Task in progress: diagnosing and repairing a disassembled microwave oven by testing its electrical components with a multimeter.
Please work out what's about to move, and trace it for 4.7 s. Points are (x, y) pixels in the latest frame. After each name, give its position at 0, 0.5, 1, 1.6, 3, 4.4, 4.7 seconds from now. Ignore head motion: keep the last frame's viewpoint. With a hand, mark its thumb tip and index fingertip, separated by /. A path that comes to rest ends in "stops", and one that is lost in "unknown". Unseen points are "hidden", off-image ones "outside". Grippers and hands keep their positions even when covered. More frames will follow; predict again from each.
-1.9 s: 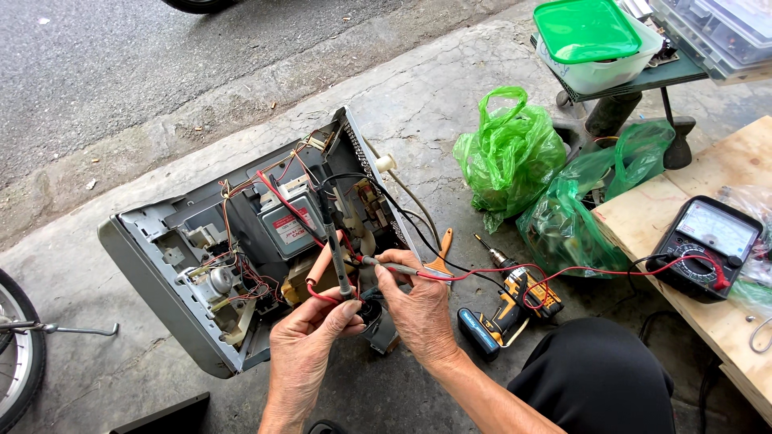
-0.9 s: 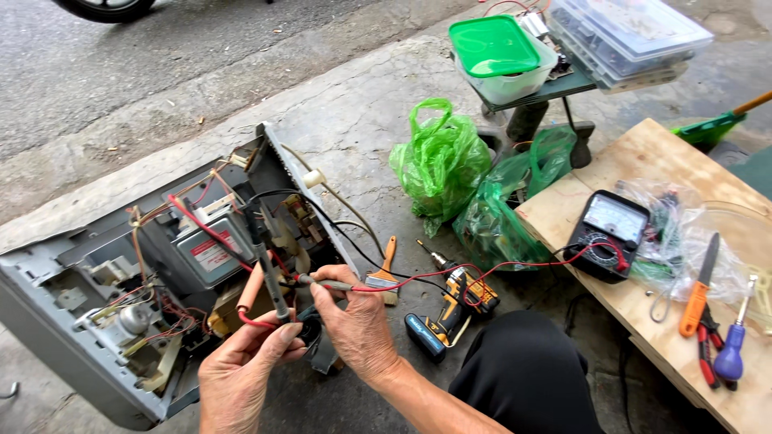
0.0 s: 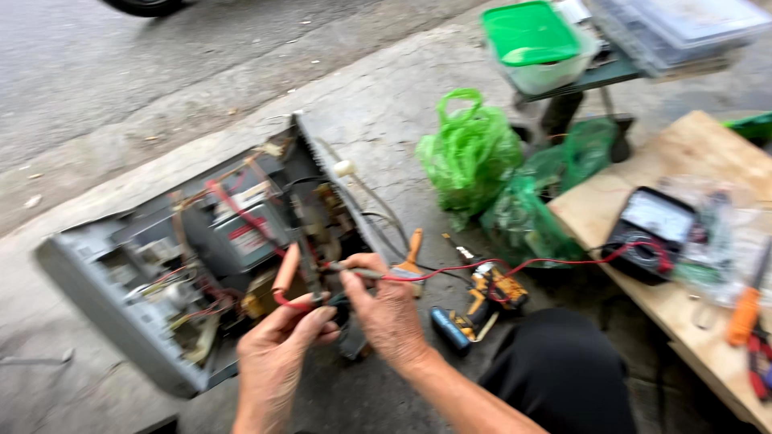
red multimeter probe: (356, 272) (359, 271) (359, 269) (359, 269) (364, 259) (372, 270) (372, 270)
right hand: (347, 274)/(343, 268) (348, 275)/(344, 270) (349, 272)/(345, 270) (347, 273)/(344, 272) (354, 263)/(350, 250) (362, 269)/(362, 272) (364, 270)/(362, 270)

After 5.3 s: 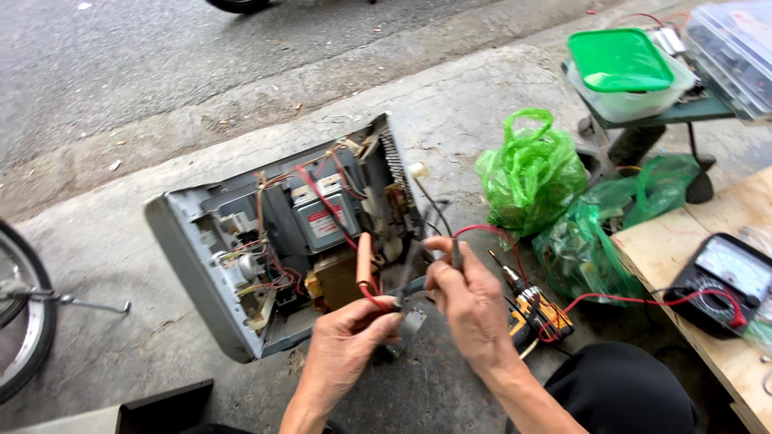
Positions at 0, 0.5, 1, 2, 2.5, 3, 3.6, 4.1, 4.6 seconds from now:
metal high-voltage capacitor: (402, 329) (395, 333) (395, 334) (390, 326) (389, 315) (394, 313) (388, 324) (387, 334) (383, 333)
red multimeter probe: (442, 263) (453, 274) (456, 275) (542, 312) hidden hidden (555, 263) (540, 299) (458, 302)
black multimeter probe: (456, 256) (421, 288) (420, 291) (507, 279) hidden hidden (527, 313) (519, 324) (446, 305)
red wire with peach fuse sleeve: (364, 259) (364, 263) (361, 261) (349, 261) (349, 255) (353, 254) (349, 256) stops
left hand: (398, 319)/(401, 306) (396, 327)/(400, 316) (397, 324)/(399, 318) (375, 312)/(391, 306) (368, 298)/(384, 293) (372, 296)/(386, 292) (366, 304)/(374, 302) (365, 306)/(372, 305) (362, 314)/(365, 310)
right hand: (437, 267)/(427, 248) (417, 277)/(422, 284) (421, 274)/(423, 283) (537, 252)/(527, 258) unknown

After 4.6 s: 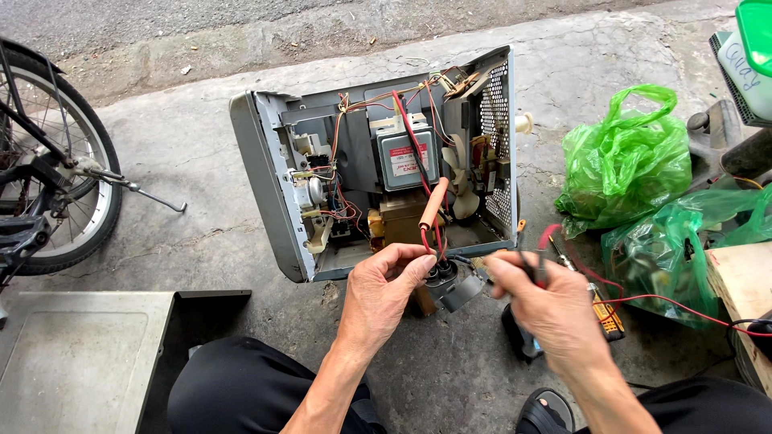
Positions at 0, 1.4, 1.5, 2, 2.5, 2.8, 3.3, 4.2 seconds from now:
metal high-voltage capacitor: (450, 285) (441, 291) (441, 291) (438, 292) (436, 292) (436, 292) (437, 292) (447, 295)
red multimeter probe: (540, 272) (488, 270) (487, 273) (490, 263) (481, 267) (478, 268) (478, 269) (483, 264)
red wire with peach fuse sleeve: (433, 203) (444, 214) (443, 217) (447, 207) (443, 207) (442, 206) (448, 209) (449, 206)
left hand: (432, 260)/(434, 257) (441, 310)/(436, 267) (443, 307)/(436, 266) (442, 312)/(430, 266) (439, 314)/(427, 268) (440, 314)/(427, 269) (440, 313)/(429, 269) (447, 311)/(433, 270)
right hand: (494, 262)/(487, 261) (458, 269)/(461, 265) (458, 276)/(471, 284) (457, 268)/(457, 268) (449, 267)/(450, 270) (447, 268)/(448, 271) (452, 270)/(459, 271) (456, 266)/(466, 280)

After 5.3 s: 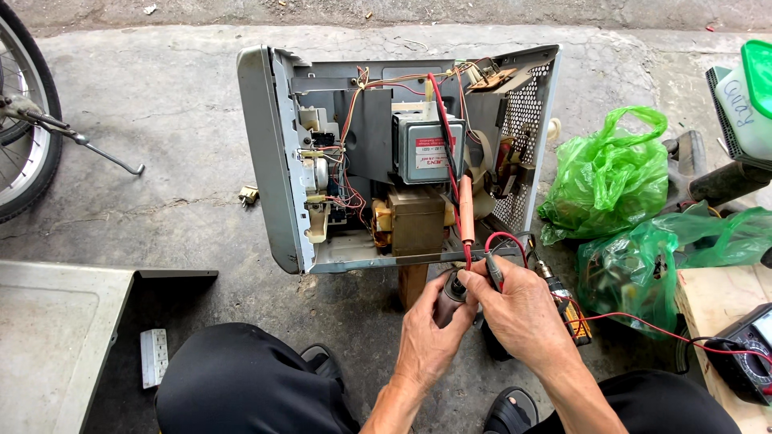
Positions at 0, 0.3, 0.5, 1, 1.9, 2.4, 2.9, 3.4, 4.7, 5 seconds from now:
metal high-voltage capacitor: (450, 299) (451, 296) (451, 293) (451, 291) (470, 298) (477, 312) (463, 303) (456, 306) (448, 307) (448, 306)
red multimeter probe: (495, 274) (491, 270) (495, 272) (492, 280) (560, 301) (555, 338) (524, 346) (511, 348) stops
black multimeter probe: hidden hidden hidden hidden hidden (543, 359) (508, 367) (497, 364) (494, 360) (501, 365)
left hand: (476, 300)/(462, 279) (472, 305)/(466, 288) (468, 300)/(455, 286) (472, 292)/(456, 284) (474, 315)/(459, 276) (466, 314)/(455, 277) (448, 301)/(450, 273) (448, 304)/(452, 274) (466, 319)/(449, 276) (466, 313)/(451, 274)
right hand: (466, 275)/(463, 286) (465, 276)/(470, 283) (464, 275)/(491, 294) (460, 276)/(461, 278) (519, 290)/(518, 288) (514, 297)/(518, 297) (489, 301)/(489, 300) (479, 304)/(476, 292) (469, 304)/(469, 295) (472, 302)/(472, 295)

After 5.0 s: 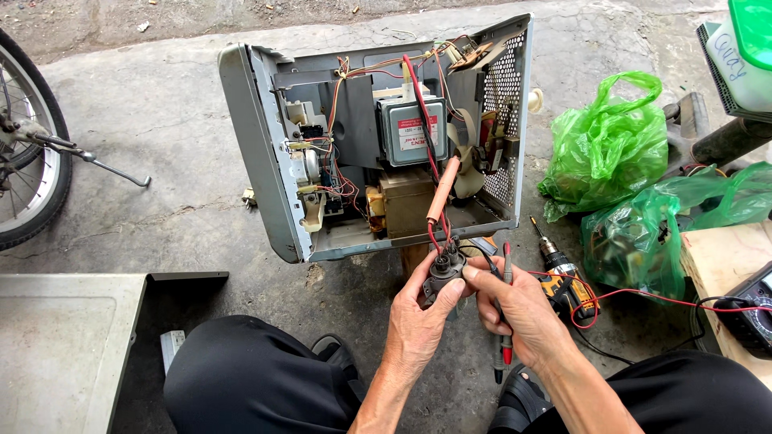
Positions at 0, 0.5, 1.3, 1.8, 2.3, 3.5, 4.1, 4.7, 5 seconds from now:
metal high-voltage capacitor: (443, 278) (440, 278) (449, 283) (440, 280) (453, 291) (477, 276) (512, 274) (521, 244) (514, 227)
red multimeter probe: (507, 309) (502, 307) (504, 309) (499, 312) (507, 307) outside hidden hidden hidden
black multimeter probe: (498, 330) (499, 336) (501, 337) (499, 338) (504, 332) outside hidden hidden hidden
left hand: (459, 282)/(445, 248) (459, 287)/(444, 249) (464, 299)/(443, 250) (455, 286)/(445, 255) (453, 284)/(442, 263) (458, 265)/(452, 262) (502, 265)/(492, 252) (504, 242)/(488, 234) (505, 228)/(482, 214)
right hand: (466, 272)/(467, 267) (460, 265)/(471, 271) (462, 266)/(480, 268) (463, 264)/(478, 276) (474, 262)/(478, 275) outside unknown

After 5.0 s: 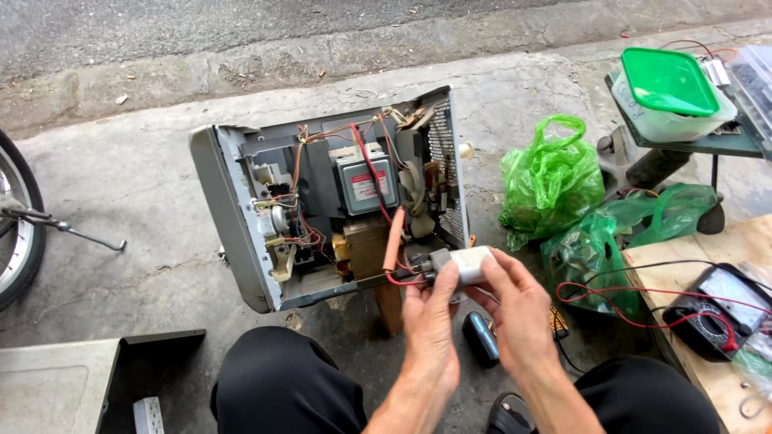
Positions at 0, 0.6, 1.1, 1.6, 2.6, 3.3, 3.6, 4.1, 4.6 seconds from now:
metal high-voltage capacitor: (462, 266) (457, 262) (450, 261) (442, 259) (425, 257) (436, 255) stops
red wire with peach fuse sleeve: (393, 239) (393, 239) (395, 241) (393, 242) (395, 235) (411, 230) (414, 230) (420, 229) (423, 232)
left hand: (452, 269)/(435, 257) (450, 261)/(434, 260) (447, 272)/(434, 258) (440, 269)/(422, 262) (432, 263)/(422, 277) (416, 280)/(409, 262) (417, 280)/(409, 258) (429, 285)/(416, 264) (434, 278)/(415, 255)
right hand: (487, 262)/(482, 251) (485, 256)/(479, 245) (476, 253)/(467, 241) (463, 253)/(461, 245) (438, 274)/(432, 240) (443, 266)/(435, 236) (443, 264)/(438, 240) (437, 268)/(441, 236) (436, 265)/(439, 239)

